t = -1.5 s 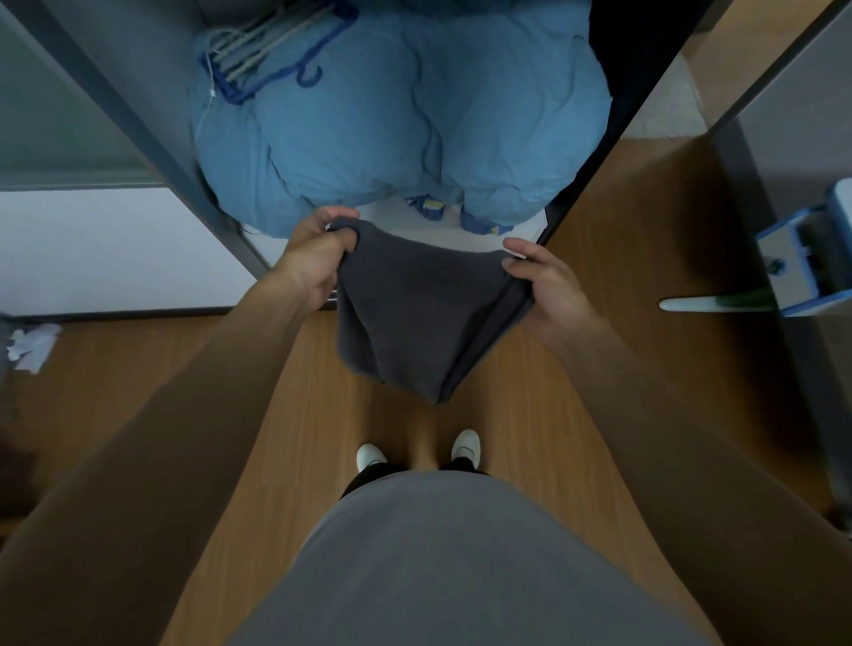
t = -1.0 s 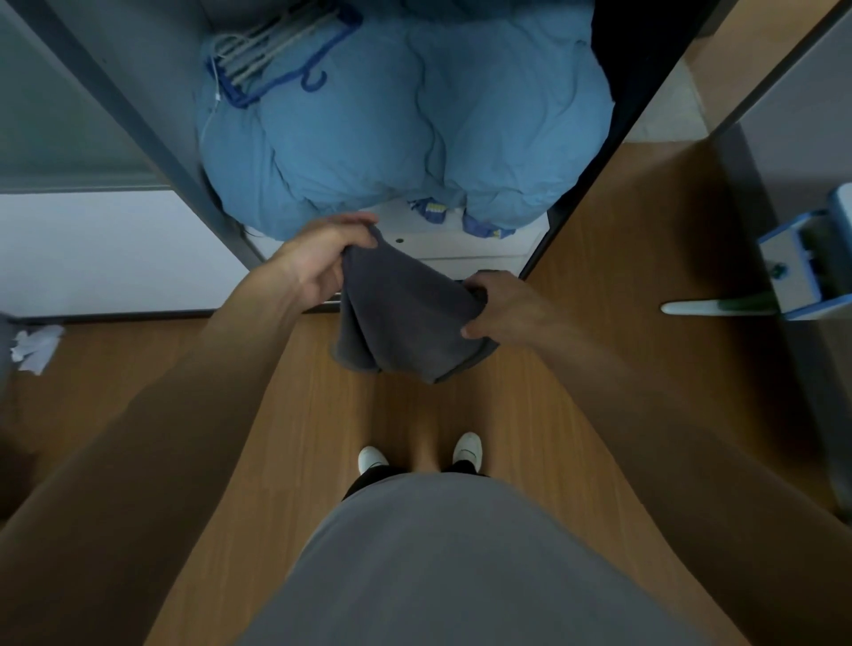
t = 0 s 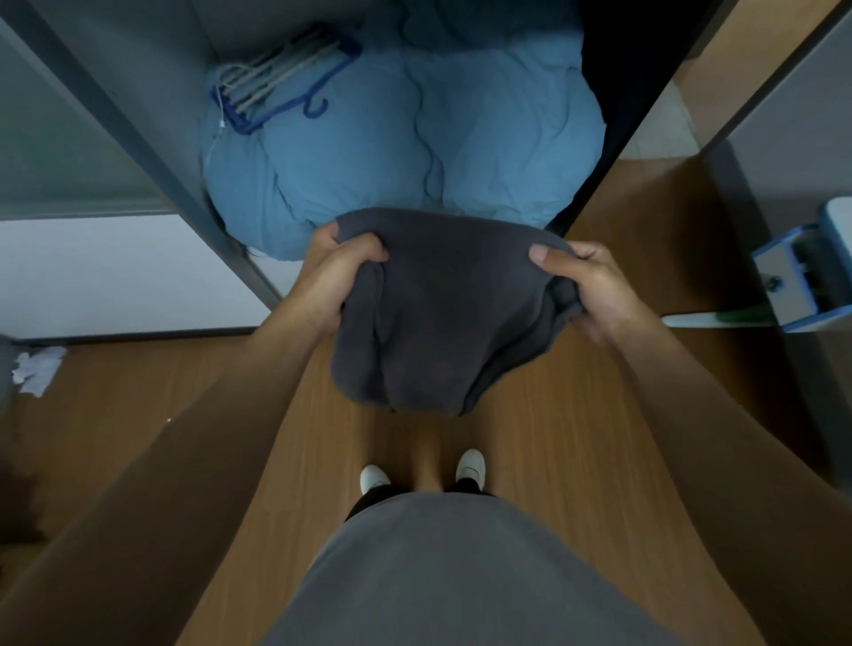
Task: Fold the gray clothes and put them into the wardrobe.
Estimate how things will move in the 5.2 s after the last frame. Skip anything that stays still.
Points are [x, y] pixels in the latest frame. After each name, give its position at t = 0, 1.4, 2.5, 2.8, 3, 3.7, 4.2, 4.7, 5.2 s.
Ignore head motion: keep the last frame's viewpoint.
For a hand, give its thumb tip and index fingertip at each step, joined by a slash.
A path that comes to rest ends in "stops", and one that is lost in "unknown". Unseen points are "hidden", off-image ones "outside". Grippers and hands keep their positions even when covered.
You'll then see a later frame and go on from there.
gray garment: [446, 304] [424, 332] [390, 301] [371, 250] [346, 175] outside outside outside outside
left hand: [385, 255]/[389, 235] [309, 283]/[359, 297] [333, 279]/[337, 262] [286, 194]/[292, 212] [212, 99]/[259, 124] outside outside outside outside
right hand: [530, 250]/[519, 260] [495, 246]/[463, 254] [448, 302]/[439, 290] [425, 227]/[415, 211] [392, 143]/[383, 121] outside outside outside outside

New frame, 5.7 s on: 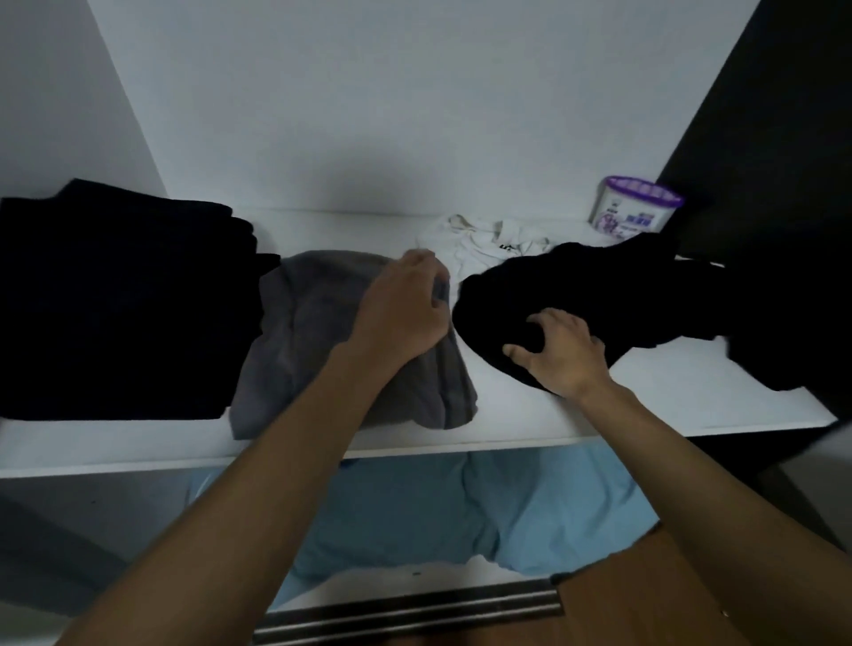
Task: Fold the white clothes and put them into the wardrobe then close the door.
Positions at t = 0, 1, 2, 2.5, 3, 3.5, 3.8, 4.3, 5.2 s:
gray garment: [339, 326] [353, 343] stops
black garment: [612, 300] [684, 405] outside outside outside outside outside outside outside
left hand: [432, 300]/[445, 277] [775, 547]/[816, 520] outside outside outside outside outside outside outside
right hand: [511, 344]/[530, 321] [829, 356]/[789, 360] outside outside unknown

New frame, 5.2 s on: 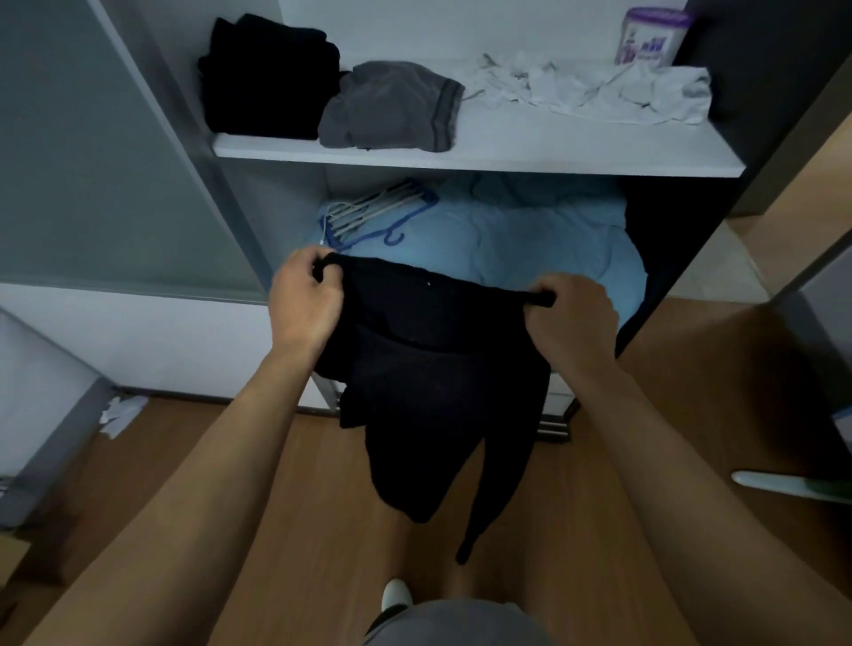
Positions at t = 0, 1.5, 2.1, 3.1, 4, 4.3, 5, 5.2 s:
black garment: [433, 373] [466, 427] [473, 443] [491, 459] [458, 484] [467, 480] [465, 466] [450, 469]
left hand: [333, 269]/[346, 265] [353, 370]/[360, 378] [428, 396]/[430, 412] [499, 408]/[507, 430] [458, 428]/[448, 424] [462, 445]/[451, 442] [411, 431]/[422, 431] [391, 424]/[408, 412]
right hand: [535, 303]/[519, 306] [529, 383]/[543, 387] [574, 402]/[568, 414] [538, 431]/[525, 394] [468, 414]/[499, 436] [466, 407]/[464, 410] [478, 409]/[469, 413] [477, 427]/[462, 417]

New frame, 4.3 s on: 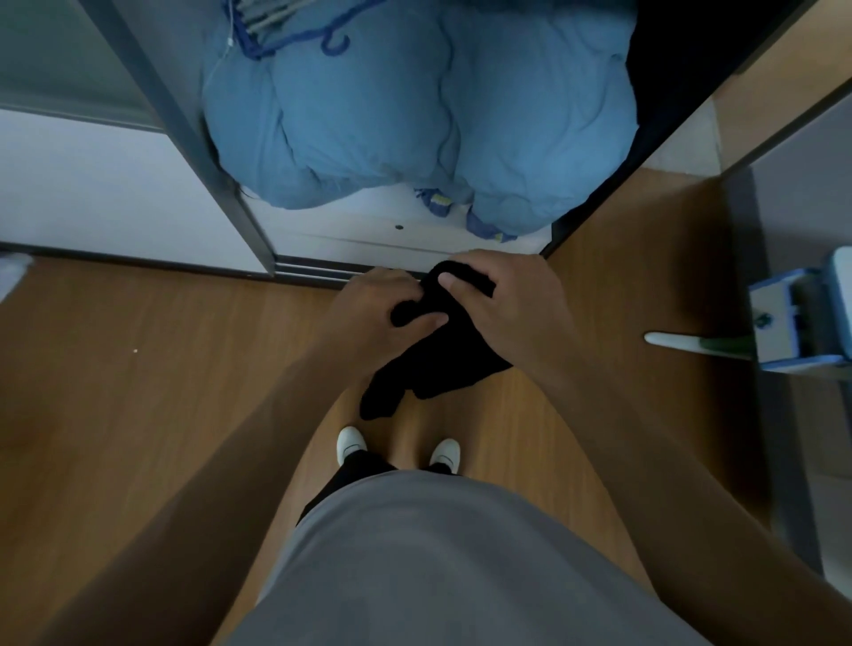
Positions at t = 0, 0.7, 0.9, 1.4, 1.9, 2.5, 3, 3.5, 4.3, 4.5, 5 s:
black garment: [442, 353] [435, 337] [418, 340] [422, 331] [423, 342] [405, 321] [433, 366] [433, 355] [432, 330] [426, 327] [448, 337]
left hand: [438, 316]/[422, 312] [370, 298]/[383, 298] [347, 290]/[367, 277] [351, 334]/[356, 338] [313, 304]/[335, 289] [281, 281]/[298, 267] [327, 285]/[353, 272] [402, 323]/[413, 341] [419, 290]/[431, 304] [407, 276]/[413, 303] [421, 257]/[438, 275]
right hand: [446, 271]/[442, 275] [459, 275]/[447, 279] [456, 295]/[437, 284] [430, 269]/[450, 288] [490, 297]/[458, 283] [476, 274]/[464, 293] [430, 343]/[464, 348] [410, 302]/[446, 328] [492, 287]/[465, 297] [483, 308]/[466, 321] [569, 240]/[524, 242]

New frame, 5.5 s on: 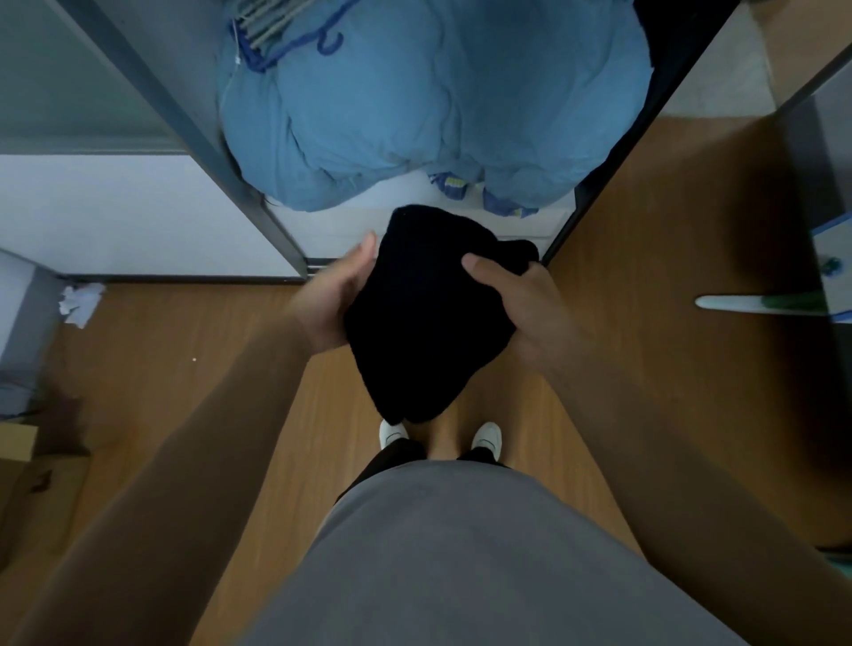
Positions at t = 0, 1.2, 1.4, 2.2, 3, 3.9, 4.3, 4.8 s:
black garment: [429, 313] [429, 309] [414, 316] [381, 279] [322, 192] outside outside outside
left hand: [378, 235]/[427, 264] [384, 278]/[393, 262] [368, 263]/[370, 226] [311, 240]/[305, 199] [252, 183]/[258, 165] outside outside outside
right hand: [462, 262]/[457, 262] [490, 282]/[471, 244] [437, 321]/[442, 288] [394, 256]/[377, 236] [360, 163]/[348, 175] outside outside outside

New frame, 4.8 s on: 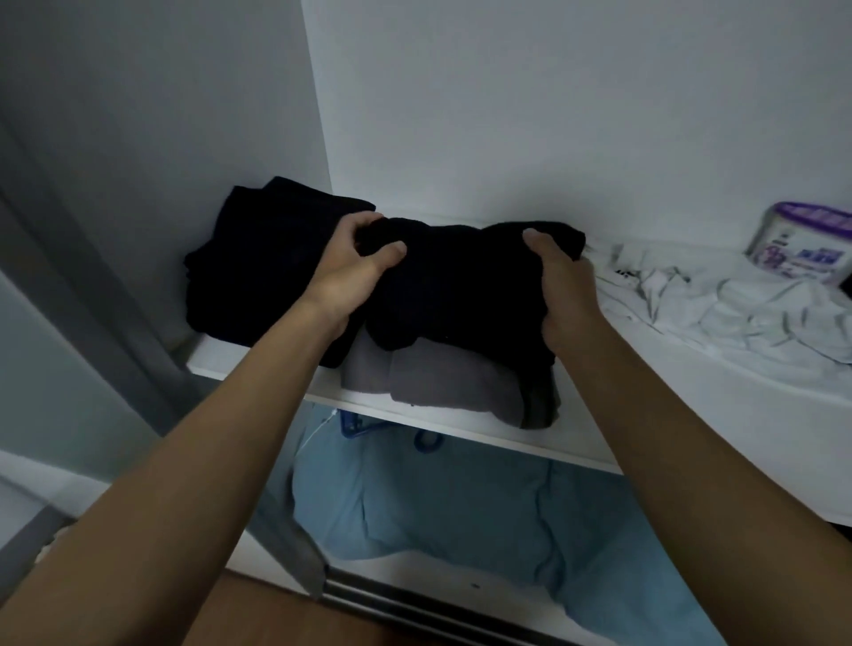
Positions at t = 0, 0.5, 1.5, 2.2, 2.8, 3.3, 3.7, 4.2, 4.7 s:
black garment: [466, 282] [459, 315] [454, 278] [454, 278] [454, 278] [454, 278] hidden hidden hidden
white shirt with black lettering: [719, 309] [719, 309] [698, 316] [695, 364] [604, 494] outside outside outside outside
left hand: [402, 247]/[385, 224] [442, 275]/[443, 248] [669, 290]/[640, 271] [783, 258]/[740, 281] [522, 490]/[540, 470] outside outside outside outside
right hand: [514, 237]/[515, 252] [467, 274]/[480, 266] [764, 352]/[768, 354] [825, 387]/[812, 386] [537, 630]/[533, 591] outside outside outside outside

